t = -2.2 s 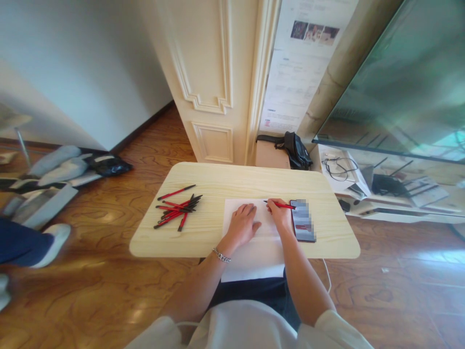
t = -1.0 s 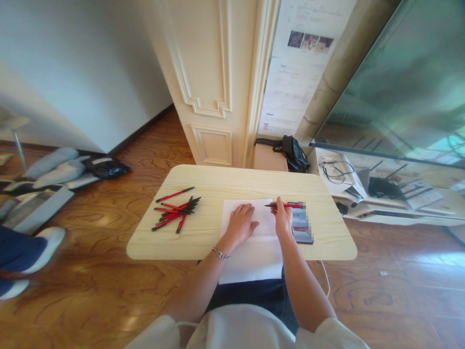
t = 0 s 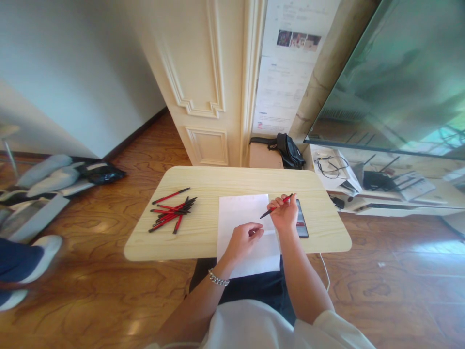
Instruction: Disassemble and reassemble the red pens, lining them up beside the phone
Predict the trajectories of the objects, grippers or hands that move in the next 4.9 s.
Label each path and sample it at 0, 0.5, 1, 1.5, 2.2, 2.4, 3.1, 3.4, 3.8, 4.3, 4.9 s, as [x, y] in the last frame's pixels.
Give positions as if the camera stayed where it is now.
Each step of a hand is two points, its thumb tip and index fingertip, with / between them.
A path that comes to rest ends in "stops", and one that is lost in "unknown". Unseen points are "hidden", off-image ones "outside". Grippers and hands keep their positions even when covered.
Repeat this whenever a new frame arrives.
red and black pen: [278, 206] [258, 210] [274, 193] [281, 185] stops
red and black pen (red barrel): [163, 222] [163, 222] [163, 222] [163, 222] [163, 222] [163, 222] [163, 222] [161, 223] [209, 215] [245, 223] [243, 224]
black pen grip tip: hidden hidden hidden hidden hidden hidden hidden hidden [213, 200] [245, 212] [244, 211]
left hand: [264, 230]/[264, 226] [256, 207]/[258, 207] [264, 207]/[264, 206] [253, 217]/[253, 215] [239, 218]/[239, 216] [221, 220]/[222, 217] [161, 216]/[167, 213] [159, 215]/[165, 214] [210, 222]/[211, 220] [246, 229]/[245, 230] [244, 229]/[242, 232]
right hand: [294, 193]/[283, 201] [271, 216]/[269, 215] [275, 200]/[274, 200] [280, 188]/[282, 188] [280, 187]/[284, 189] [274, 184]/[275, 189] [253, 213]/[254, 217] [254, 214]/[254, 218] [252, 215]/[251, 220] [267, 220]/[265, 225] [265, 220]/[264, 226]

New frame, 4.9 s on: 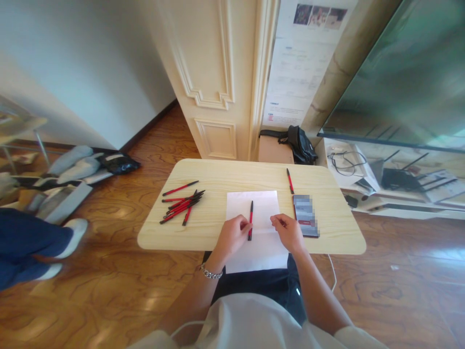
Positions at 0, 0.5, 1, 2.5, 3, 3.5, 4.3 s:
red and black pen (red barrel): [251, 220] [249, 220] [250, 215] [257, 236] stops
left hand: [252, 224]/[249, 228] [243, 226]/[242, 229] [254, 216]/[248, 220] [260, 225]/[263, 231] [260, 225]/[262, 225] [261, 227]/[262, 221] [260, 227]/[259, 220]
right hand: [274, 218]/[272, 222] [272, 218]/[271, 222] [271, 215]/[268, 219] [259, 207]/[255, 210] stops

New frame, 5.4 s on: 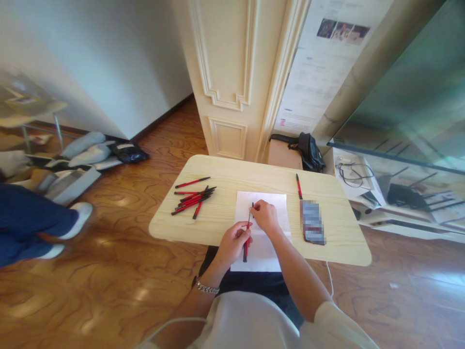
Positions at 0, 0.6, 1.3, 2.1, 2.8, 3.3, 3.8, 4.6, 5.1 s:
red and black pen (red barrel): [246, 244] [251, 242] [250, 243] [257, 246] [261, 239] [264, 241] [262, 241] [265, 232] [274, 214]
thin pen ink refill: [249, 217] [254, 219] [253, 217] [266, 208] stops
left hand: [251, 231]/[252, 226] [256, 229]/[258, 224] [254, 231]/[256, 225] [262, 233]/[263, 227] [263, 225]/[266, 233] [267, 229]/[266, 236] [264, 230]/[264, 234] [267, 223]/[265, 224] [262, 227]/[259, 226]
right hand: [253, 208]/[254, 208] [257, 210]/[255, 214] [259, 209]/[261, 214] [266, 206]/[266, 211] [265, 218]/[258, 220] [265, 221]/[260, 219] [268, 211]/[266, 211] [268, 230]/[266, 227] [275, 212]/[274, 209]

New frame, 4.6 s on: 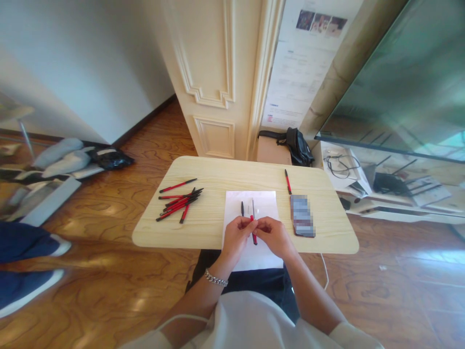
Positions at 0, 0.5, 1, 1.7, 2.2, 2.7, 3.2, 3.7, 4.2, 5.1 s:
red and black pen (red barrel): [254, 231] [264, 211] [265, 211] [265, 212] [264, 205] [257, 217] [247, 224] stops
left hand: [256, 222]/[254, 222] [251, 226]/[249, 225] [248, 225]/[246, 225] [240, 223]/[245, 229] [246, 226]/[246, 226] [255, 224]/[255, 220] [249, 223]/[249, 223] [248, 223]/[248, 223] [253, 227]/[253, 226] [250, 227]/[251, 225]
right hand: [256, 228]/[255, 225] [264, 209]/[264, 207] [268, 208]/[267, 207] [267, 207]/[267, 207] [263, 204]/[266, 207] [261, 210]/[259, 212] [260, 210]/[258, 209] [259, 210]/[258, 210] [256, 213]/[254, 210] [254, 206]/[256, 210]

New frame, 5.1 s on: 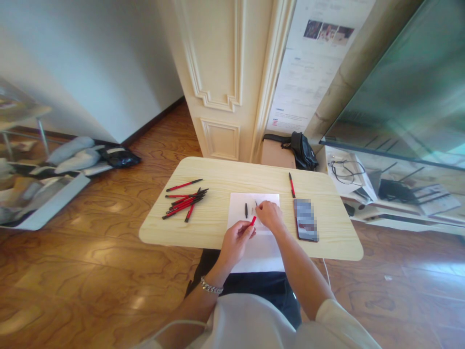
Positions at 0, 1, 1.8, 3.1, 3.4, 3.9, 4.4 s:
thin pen ink refill: [256, 206] [270, 204] [262, 212] [257, 211] [259, 211] [261, 213] [261, 214]
small pen spring: [252, 210] [252, 210] [252, 210] [264, 199] [265, 199] [264, 203] [265, 206]
right hand: [258, 208]/[260, 212] [272, 204]/[271, 203] [262, 217]/[259, 219] [267, 200]/[264, 197] [269, 198]/[268, 196] [266, 202]/[265, 200] [268, 204]/[267, 203]

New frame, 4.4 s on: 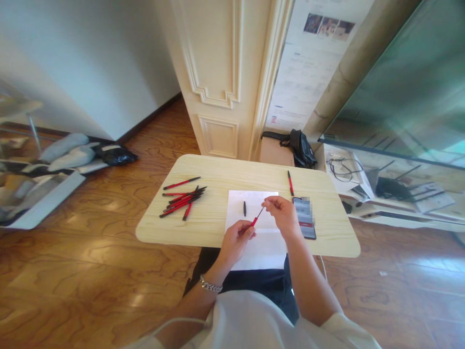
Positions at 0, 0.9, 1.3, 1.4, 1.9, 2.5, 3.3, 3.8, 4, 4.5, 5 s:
black pen grip tip: [245, 208] [245, 208] [247, 205] [252, 205] [266, 196] [258, 207] [263, 210] stops
thin pen ink refill: [260, 212] [252, 212] [249, 210] [249, 209] [258, 209] hidden hidden hidden hidden hidden hidden
left hand: [255, 228]/[255, 226] [249, 228]/[249, 226] [245, 226]/[246, 224] [246, 226]/[246, 224] [254, 228]/[254, 226] [254, 227]/[254, 225] [258, 229]/[254, 229] stops
right hand: [267, 203]/[265, 201] [253, 210]/[251, 209] [246, 203]/[248, 206] [253, 198]/[252, 201] [272, 192]/[269, 190] [262, 203]/[260, 202] [260, 209]/[263, 215] [262, 207]/[261, 212] [265, 206]/[259, 207] stops

